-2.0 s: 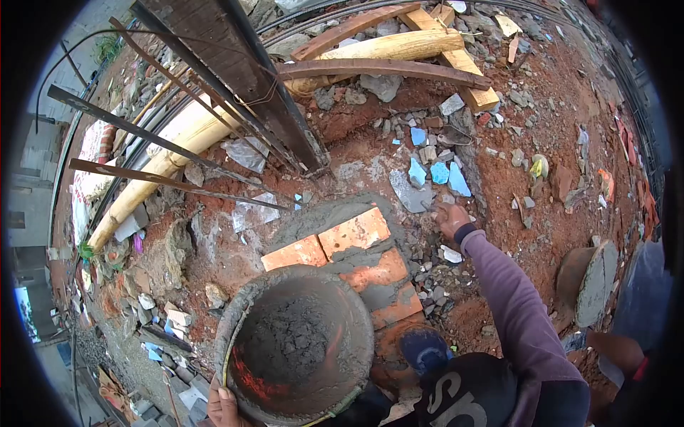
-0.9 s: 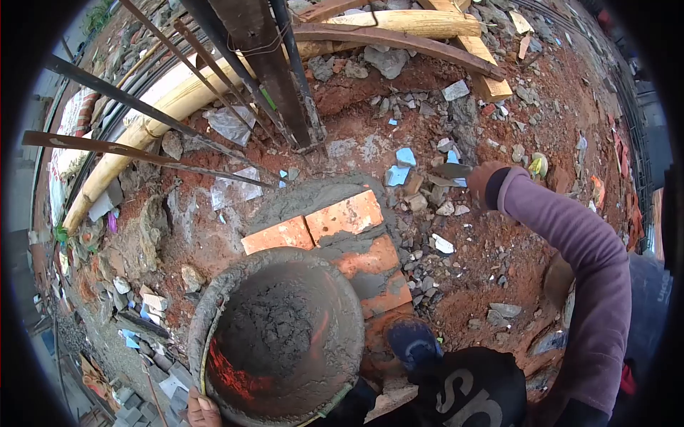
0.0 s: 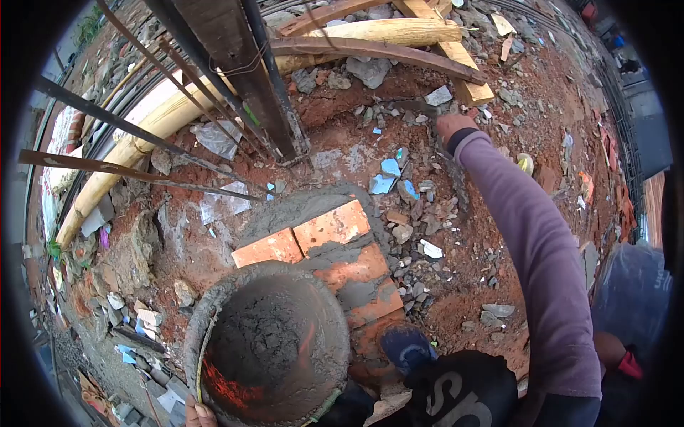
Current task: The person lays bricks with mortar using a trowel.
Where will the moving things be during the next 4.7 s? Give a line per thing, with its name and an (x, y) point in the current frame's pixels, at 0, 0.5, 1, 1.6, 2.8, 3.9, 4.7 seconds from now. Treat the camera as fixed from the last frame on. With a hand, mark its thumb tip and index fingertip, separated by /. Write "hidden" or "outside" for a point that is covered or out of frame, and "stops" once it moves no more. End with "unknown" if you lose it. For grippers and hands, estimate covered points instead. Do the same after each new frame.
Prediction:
red mortar-caked bucket with yellow handle: (267, 345) (274, 346) (272, 350) (267, 351) (277, 360) (284, 357) (315, 388)
steel trowel with wooden handle: (425, 110) (429, 121) (403, 110) (421, 138) (454, 166) (513, 258) (339, 298)
left hand: (195, 406)/(202, 399) (201, 403)/(212, 400) (202, 407)/(215, 413) (198, 407)/(212, 421) (225, 419)/(207, 388) (225, 413)/(209, 373) outside/(254, 392)
right hand: (444, 128)/(445, 130) (449, 155)/(442, 141) (428, 135)/(411, 123) (453, 157)/(439, 146) (478, 198)/(476, 190) (505, 313)/(514, 281) (379, 322)/(364, 308)

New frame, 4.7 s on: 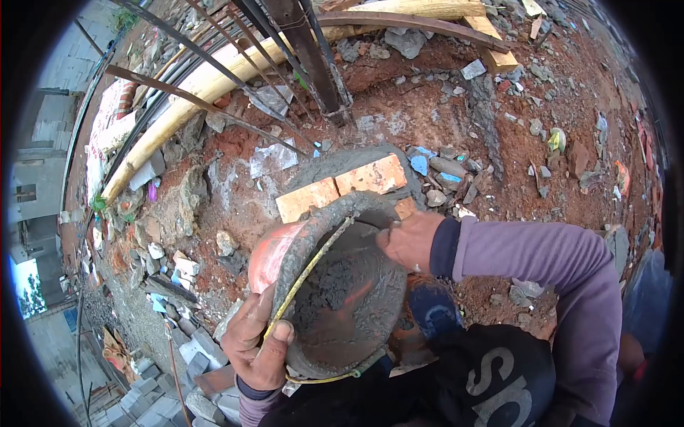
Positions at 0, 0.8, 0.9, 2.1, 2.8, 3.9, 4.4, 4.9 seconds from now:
red mortar-caked bucket with yellow handle: (329, 286) (307, 268) (303, 267) (302, 264) (298, 284) (294, 264) (303, 258) (299, 252)
steel trowel with wooden handle: (369, 227) (365, 257) (389, 214) (342, 216) (319, 226) (371, 234) (335, 288) (421, 174)
left hand: (290, 326)/(270, 283) (228, 325)/(221, 293) (227, 326)/(221, 293) (243, 297)/(236, 266) (243, 334)/(226, 302) (278, 299)/(275, 263) (261, 306)/(259, 269) (227, 299)/(225, 269)
right hand: (404, 256)/(392, 240) (441, 287)/(418, 267) (459, 264)/(439, 238) (383, 256)/(360, 228) (365, 269)/(355, 252) (403, 244)/(383, 228) (375, 311)/(357, 300) (452, 238)/(432, 212)

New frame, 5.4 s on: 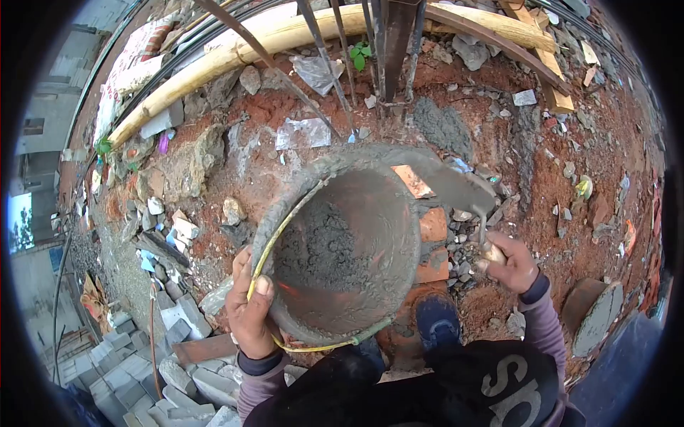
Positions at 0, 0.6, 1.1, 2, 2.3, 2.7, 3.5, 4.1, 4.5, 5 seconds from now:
red mortar-caked bucket with yellow handle: (338, 248) (355, 263) (367, 252) (351, 248) (362, 258) (361, 255) (405, 252) (375, 250) (367, 240) (361, 246)
steel trowel with wooden handle: (476, 205) (397, 251) (361, 289) (500, 174) (371, 220) (352, 252) (387, 227) (375, 271) (391, 275) (519, 171)
left hand: (263, 284)/(252, 251) (335, 314)/(336, 261) (303, 304)/(303, 252) (283, 289)/(281, 238) (315, 290)/(312, 238) (304, 286)/(302, 232) (338, 287)/(345, 235) (337, 306)/(330, 246) (292, 296)/(289, 239) (292, 298)/(288, 236)
right hand: (483, 264)/(479, 230) (424, 271)/(407, 253) (398, 321)/(378, 309) (489, 232)/(495, 202) (409, 273)/(398, 250) (412, 287)/(396, 266) (426, 258)/(416, 228) (405, 288)/(398, 286) (446, 306)/(412, 301) (506, 202)/(519, 186)

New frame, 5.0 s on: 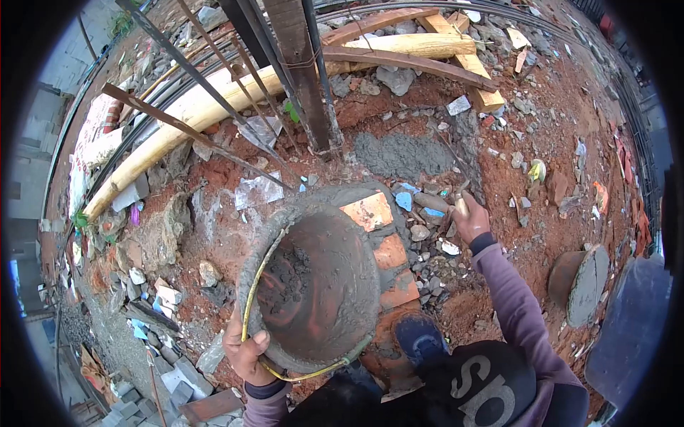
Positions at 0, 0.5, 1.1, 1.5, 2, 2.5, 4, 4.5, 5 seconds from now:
red mortar-caked bucket with yellow handle: (310, 288) (310, 285) (309, 302) (250, 281) (234, 320) (229, 390) (220, 331) (449, 369) (469, 426)
steel trowel with wooden handle: (462, 179) (331, 285) (335, 325) (434, 223) (436, 224) (365, 234) outside (567, 422) outside
left hand: (259, 341)/(250, 290) (267, 342)/(255, 290) (291, 364)/(274, 308) (206, 378)/(183, 342) (204, 401)/(181, 372) outside (162, 419)/(169, 397) unknown
right hand: (455, 212)/(465, 193) (378, 313)/(363, 298) (357, 340)/(357, 340) (464, 306)/(438, 272) (434, 253)/(442, 230) (368, 275)/(360, 243) outside unknown

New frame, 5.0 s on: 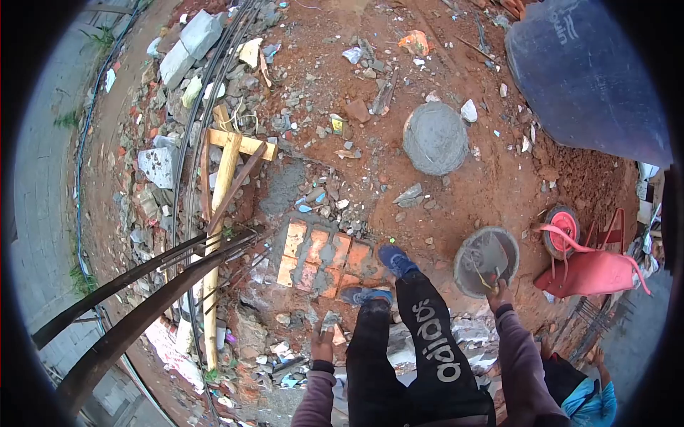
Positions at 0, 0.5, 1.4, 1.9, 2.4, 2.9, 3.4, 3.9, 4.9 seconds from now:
red mortar-caked bucket with yellow handle: (486, 262) hidden hidden (491, 298) (491, 298) (491, 298) hidden hidden hidden
steel trowel with wooden handle: (492, 265) (480, 197) (476, 179) (421, 213) (368, 249) (300, 244) (316, 268) (297, 231) (278, 215)
mortar-filled bucket with wire handle: (435, 138) (435, 138) (383, 193) (294, 286) (292, 276) (300, 271) stops
left hand: (330, 328)/(320, 323) (423, 197)/(404, 201) (386, 211)/(389, 209) (291, 295)/(293, 292) (285, 291)/(289, 286) (289, 307)/(293, 303) stops
right hand: (489, 292)/(498, 280) (483, 206)/(477, 210) (470, 197)/(468, 200) (424, 244)/(424, 241) (387, 279)/(386, 270) (322, 251)/(312, 245) (323, 271)/(318, 267) (314, 235)/(310, 230) (287, 216)/(294, 212)

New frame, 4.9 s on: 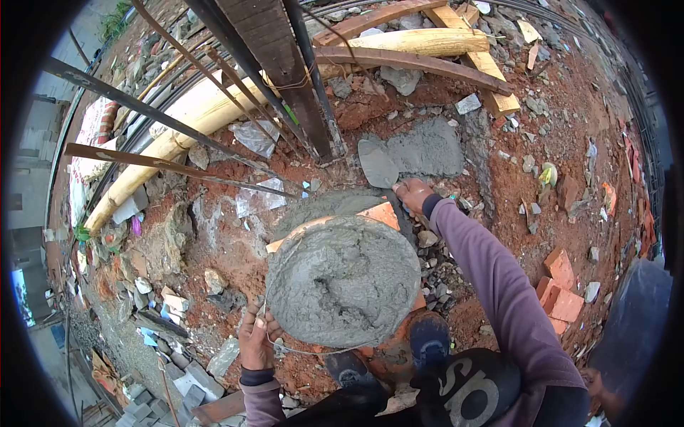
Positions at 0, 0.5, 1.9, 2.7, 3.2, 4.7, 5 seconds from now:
steel trowel with wooden handle: (385, 173) (455, 185) (406, 168) (430, 150) (450, 169) (347, 272) (382, 297)
left hand: (259, 320)/(259, 304) (257, 322)/(259, 304) (257, 318)/(254, 303) (262, 321)/(252, 301) (264, 317)/(256, 298) (266, 324)/(254, 293) (241, 326)/(237, 298)
right hand: (398, 190)/(406, 197) (475, 220)/(477, 212) (413, 205)/(421, 193) (440, 164)/(449, 164) (460, 185)/(461, 194) (435, 352)/(425, 323) (573, 315)/(577, 276)

